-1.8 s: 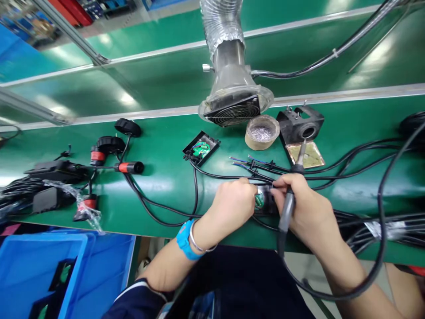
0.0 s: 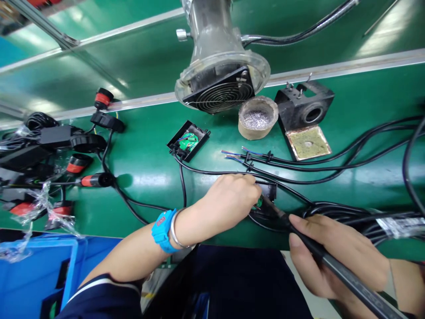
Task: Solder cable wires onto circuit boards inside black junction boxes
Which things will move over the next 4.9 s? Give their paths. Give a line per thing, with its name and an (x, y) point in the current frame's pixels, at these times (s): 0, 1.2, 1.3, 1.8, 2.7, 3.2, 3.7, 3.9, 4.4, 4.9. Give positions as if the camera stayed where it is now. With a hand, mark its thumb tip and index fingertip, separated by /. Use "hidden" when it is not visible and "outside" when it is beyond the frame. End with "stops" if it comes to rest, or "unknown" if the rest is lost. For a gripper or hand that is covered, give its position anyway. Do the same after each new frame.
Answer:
soldering iron: (325, 258) (343, 267) (345, 259) (298, 214) (291, 202) (299, 207) (317, 240) (326, 258) (323, 262) (319, 263)
left hand: (249, 193)/(248, 201) (251, 193)/(247, 201) (251, 193)/(247, 201) (250, 192)/(251, 196) (247, 192)/(256, 192) (246, 193)/(257, 195) (248, 192)/(254, 197) (247, 192)/(254, 198) (249, 192)/(253, 197) (250, 192)/(250, 200)
right hand: (295, 231)/(293, 221) (309, 243)/(316, 225) (314, 236)/(328, 212) (279, 204)/(278, 195) (274, 195)/(275, 187) (284, 198)/(281, 186) unknown

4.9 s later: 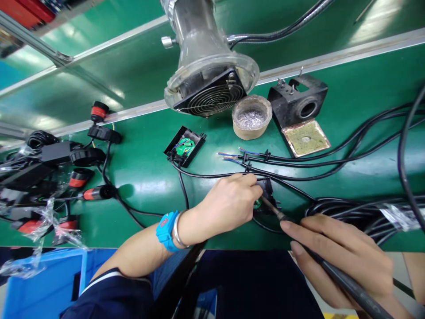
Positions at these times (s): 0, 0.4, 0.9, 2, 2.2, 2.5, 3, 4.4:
soldering iron: (325, 264) (320, 272) (361, 267) (336, 113) (325, 125) stops
black junction box with green circuit board and cables: (261, 194) (261, 195) (262, 197) (251, 203) (253, 201) (244, 208) (240, 213) (236, 207)
left hand: (250, 194)/(251, 202) (251, 193)/(251, 202) (251, 194)/(251, 201) (236, 204)/(247, 177) (252, 227)/(252, 179) (244, 227)/(245, 183) (227, 228)/(243, 199) (245, 238)/(253, 208)
right hand: (300, 240)/(288, 229) (300, 243)/(288, 235) (329, 242)/(314, 226) (320, 110)/(309, 100) unknown

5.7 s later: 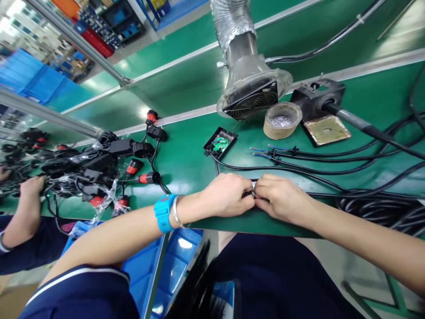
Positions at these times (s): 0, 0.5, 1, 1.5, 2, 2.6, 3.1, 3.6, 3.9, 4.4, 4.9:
black junction box with green circuit board and cables: (256, 193) (259, 194) (257, 193) (261, 193) (262, 199) (265, 198) (265, 198) (267, 220) stops
black junction box with green circuit board and cables: (220, 143) (220, 143) (220, 143) (220, 143) (220, 143) (220, 143) (220, 143) (220, 143) (219, 139) (232, 178) (233, 178)
left hand: (250, 197)/(244, 198) (235, 195)/(234, 198) (235, 197)/(237, 198) (240, 196)/(240, 198) (242, 201)/(240, 196) (241, 202)/(240, 198) (274, 228)/(274, 198) (242, 202)/(251, 178) (214, 159)/(212, 130) (228, 189)/(234, 161) (227, 191)/(239, 173)
right hand: (255, 197)/(262, 203) (250, 196)/(249, 192) (249, 193)/(254, 197) (247, 209)/(247, 191) (260, 216)/(259, 193) (236, 226)/(246, 193) (292, 215)/(288, 196) (275, 203)/(278, 196) (220, 159)/(217, 150) (254, 170)/(253, 172) (254, 172)/(259, 175)

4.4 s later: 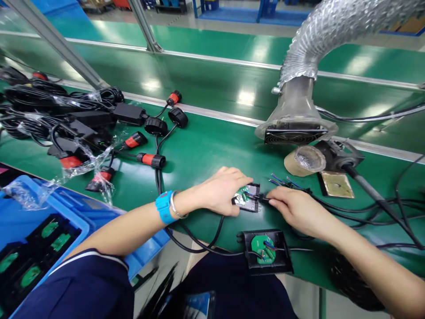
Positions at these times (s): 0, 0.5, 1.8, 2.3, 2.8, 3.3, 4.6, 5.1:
black junction box with green circuit board and cables: (244, 197) (245, 197) (242, 197) (231, 188) (231, 192) (228, 188) (230, 189) (228, 195)
left hand: (239, 206)/(253, 180) (238, 208)/(255, 195) (233, 213)/(228, 185) (212, 185)/(220, 183) (227, 194)/(224, 191) (214, 182)/(217, 183) (217, 191)/(217, 193) (217, 191)/(219, 192)
right hand: (271, 198)/(266, 198) (270, 199)/(272, 203) (258, 197)/(254, 193) (233, 193)/(234, 190) (228, 195)/(229, 195) (226, 190)/(225, 188) (231, 192)/(227, 196) unknown

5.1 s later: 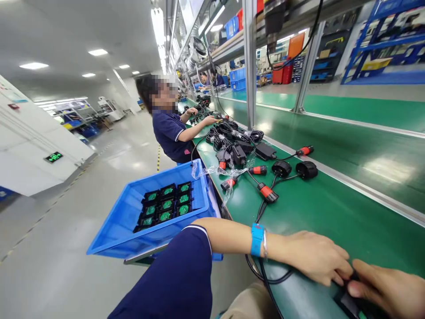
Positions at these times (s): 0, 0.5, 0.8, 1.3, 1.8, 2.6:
black junction box with green circuit board and cables: (359, 300) (359, 305) (370, 303) (372, 307) outside outside
left hand: (338, 277)/(337, 279) (339, 282)/(340, 275) (340, 273)/(341, 275) (337, 275)/(340, 281) (349, 284)/(345, 283) outside

